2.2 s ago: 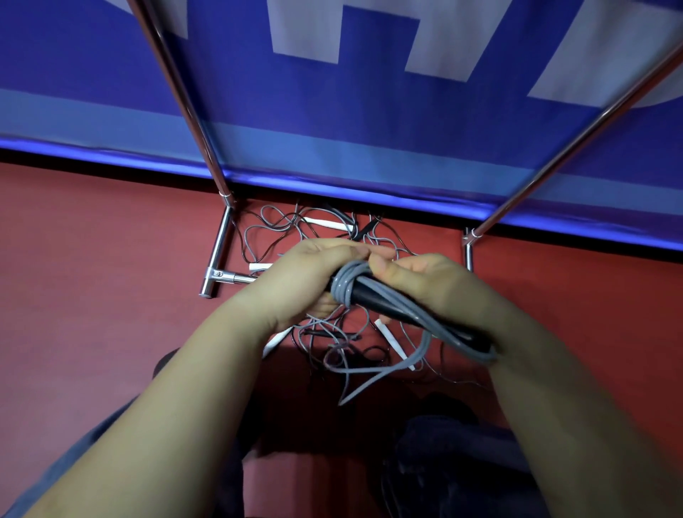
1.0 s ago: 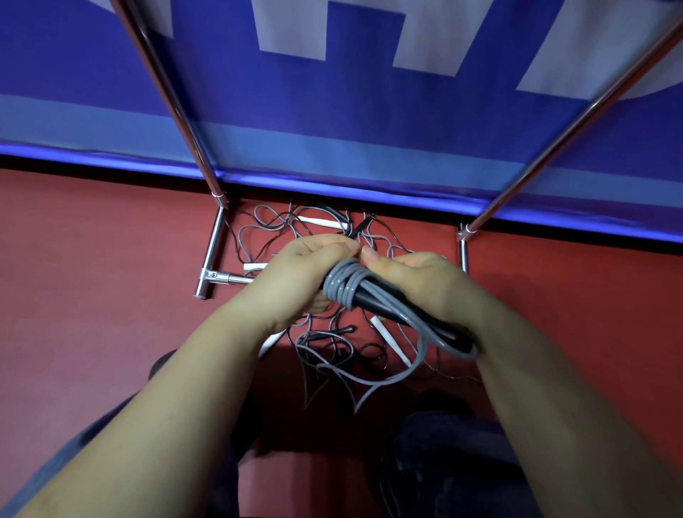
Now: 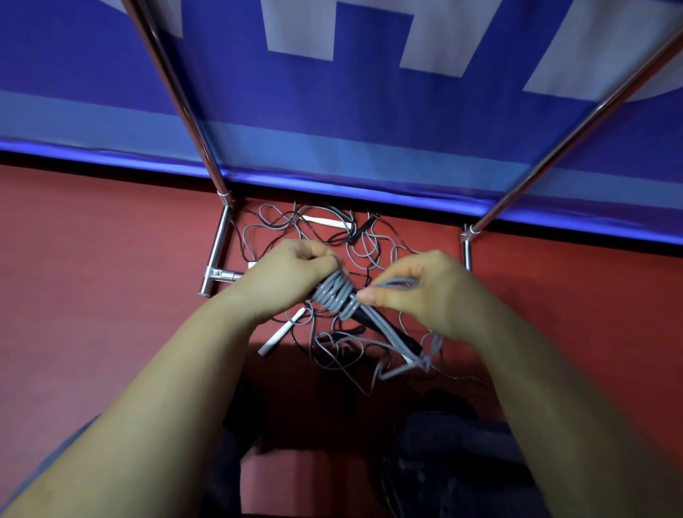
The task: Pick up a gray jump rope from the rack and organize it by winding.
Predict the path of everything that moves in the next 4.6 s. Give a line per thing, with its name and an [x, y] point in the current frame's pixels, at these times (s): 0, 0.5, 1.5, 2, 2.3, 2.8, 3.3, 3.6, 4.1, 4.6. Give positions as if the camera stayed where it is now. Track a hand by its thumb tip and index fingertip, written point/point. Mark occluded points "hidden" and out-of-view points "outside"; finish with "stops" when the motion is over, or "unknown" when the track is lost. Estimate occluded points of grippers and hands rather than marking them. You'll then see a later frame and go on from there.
gray jump rope with black handles: [347, 302] [353, 266] [350, 293] [348, 266] [347, 249] [334, 244] [333, 262] [344, 277] [352, 258] [345, 245]
left hand: [335, 261]/[343, 280] [343, 232]/[348, 262] [339, 245]/[342, 266] unknown
right hand: [351, 296]/[369, 298] [367, 229]/[365, 284] [356, 282]/[385, 304] unknown

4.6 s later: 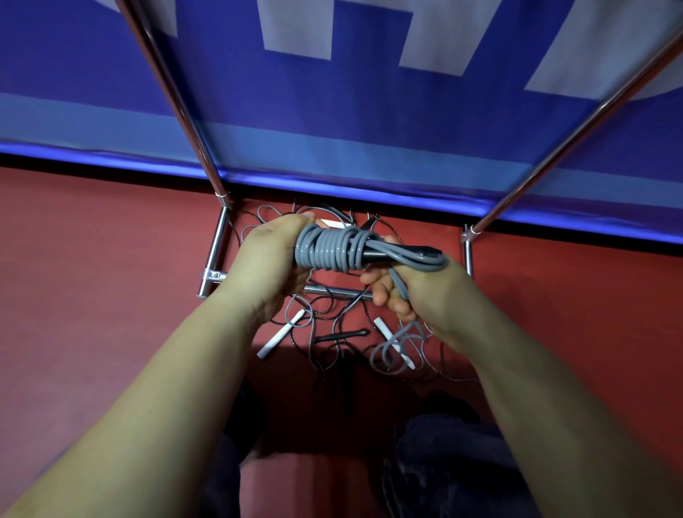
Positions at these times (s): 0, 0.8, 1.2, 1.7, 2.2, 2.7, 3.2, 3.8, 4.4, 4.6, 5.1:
gray jump rope with black handles: [344, 249] [335, 260] [343, 273] [340, 239] [333, 258] [346, 265] [330, 235] [341, 258] [342, 241] [342, 245] [337, 233]
left hand: [312, 215]/[316, 236] [298, 222]/[297, 244] [317, 227]/[325, 248] [302, 214]/[310, 234] [294, 215]/[303, 236] [314, 216]/[320, 238] [279, 206]/[297, 228] [299, 215]/[310, 235] [300, 208]/[307, 230] [301, 207]/[314, 234] [288, 207]/[293, 225]
right hand: [381, 246]/[363, 284] [359, 270]/[377, 278] [376, 261]/[384, 303] [383, 250]/[356, 274] [364, 271]/[378, 276] [392, 254]/[396, 294] [363, 257]/[356, 292] [391, 237]/[399, 285] [408, 212]/[416, 267] [398, 214]/[407, 274] [371, 261]/[355, 283]

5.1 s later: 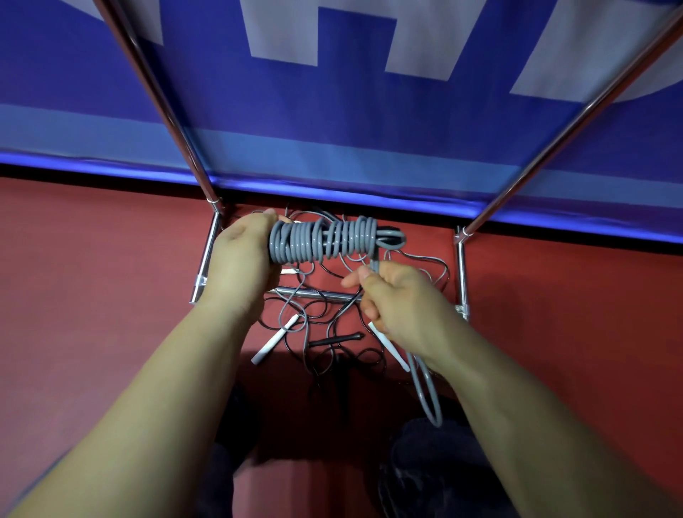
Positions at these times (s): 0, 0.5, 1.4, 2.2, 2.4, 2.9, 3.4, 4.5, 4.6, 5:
gray jump rope with black handles: [323, 239] [319, 261] [329, 287] [347, 240] [345, 233] outside hidden hidden hidden hidden
left hand: [274, 214]/[279, 232] [268, 222]/[275, 245] [308, 239]/[310, 265] [301, 234]/[308, 251] [277, 204]/[301, 218] unknown
right hand: [359, 267]/[343, 289] [354, 282]/[373, 292] [369, 276]/[375, 331] [397, 203]/[375, 218] [404, 205]/[383, 235] [535, 475]/outside unknown

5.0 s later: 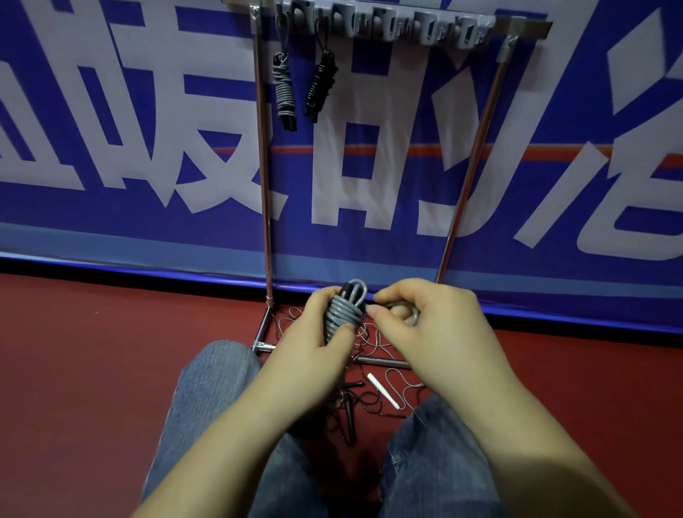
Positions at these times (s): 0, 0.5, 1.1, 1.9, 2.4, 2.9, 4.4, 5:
gray jump rope with black handles: [343, 317] [344, 317] [330, 387] [310, 399] [312, 419] [324, 425] [354, 417] [350, 414]
left hand: [355, 320]/[364, 298] [353, 333]/[357, 311] [358, 324]/[373, 330] [377, 314]/[368, 352] [386, 353]/[388, 385] [396, 351]/[402, 383] [351, 303]/[395, 330] [346, 291]/[387, 343]
right hand: [364, 302]/[367, 299] [328, 342]/[323, 335] [363, 324]/[345, 303] [345, 360]/[363, 330] [364, 383]/[390, 367] [373, 393]/[412, 364] [384, 341]/[394, 343] [401, 330]/[388, 263]

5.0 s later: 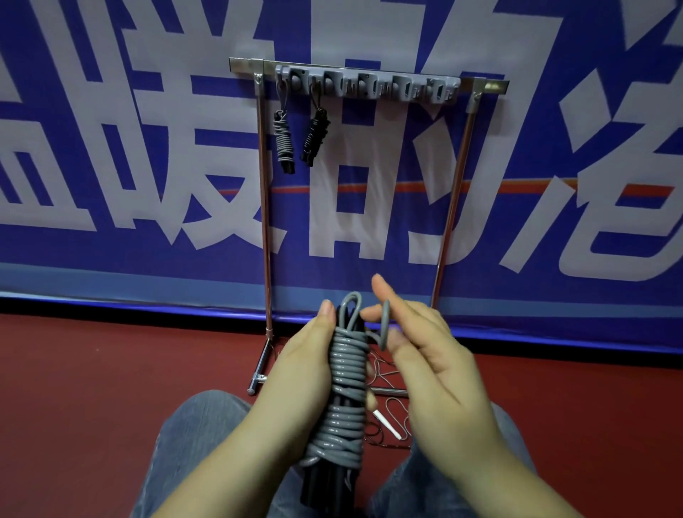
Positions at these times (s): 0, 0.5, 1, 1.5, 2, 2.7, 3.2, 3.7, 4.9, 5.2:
gray jump rope with black handles: [344, 397] [341, 394] [338, 392] [339, 399] [339, 397] [342, 398] [335, 370] [341, 370] [349, 229] [340, 184]

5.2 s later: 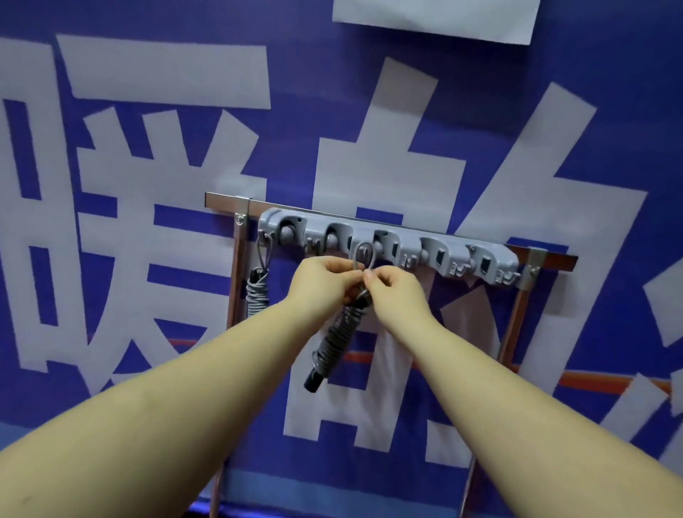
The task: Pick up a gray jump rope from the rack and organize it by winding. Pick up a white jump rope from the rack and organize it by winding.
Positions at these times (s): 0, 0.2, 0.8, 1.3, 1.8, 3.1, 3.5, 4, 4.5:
gray jump rope with black handles: [338, 335] [345, 326] [351, 294] [351, 294] hidden hidden hidden hidden hidden
left hand: [359, 274]/[363, 272] [353, 265]/[358, 263] [344, 349]/[344, 330] outside outside outside outside outside outside
right hand: [366, 268]/[358, 282] [367, 255]/[356, 268] [358, 336]/[360, 333] outside outside outside outside outside outside

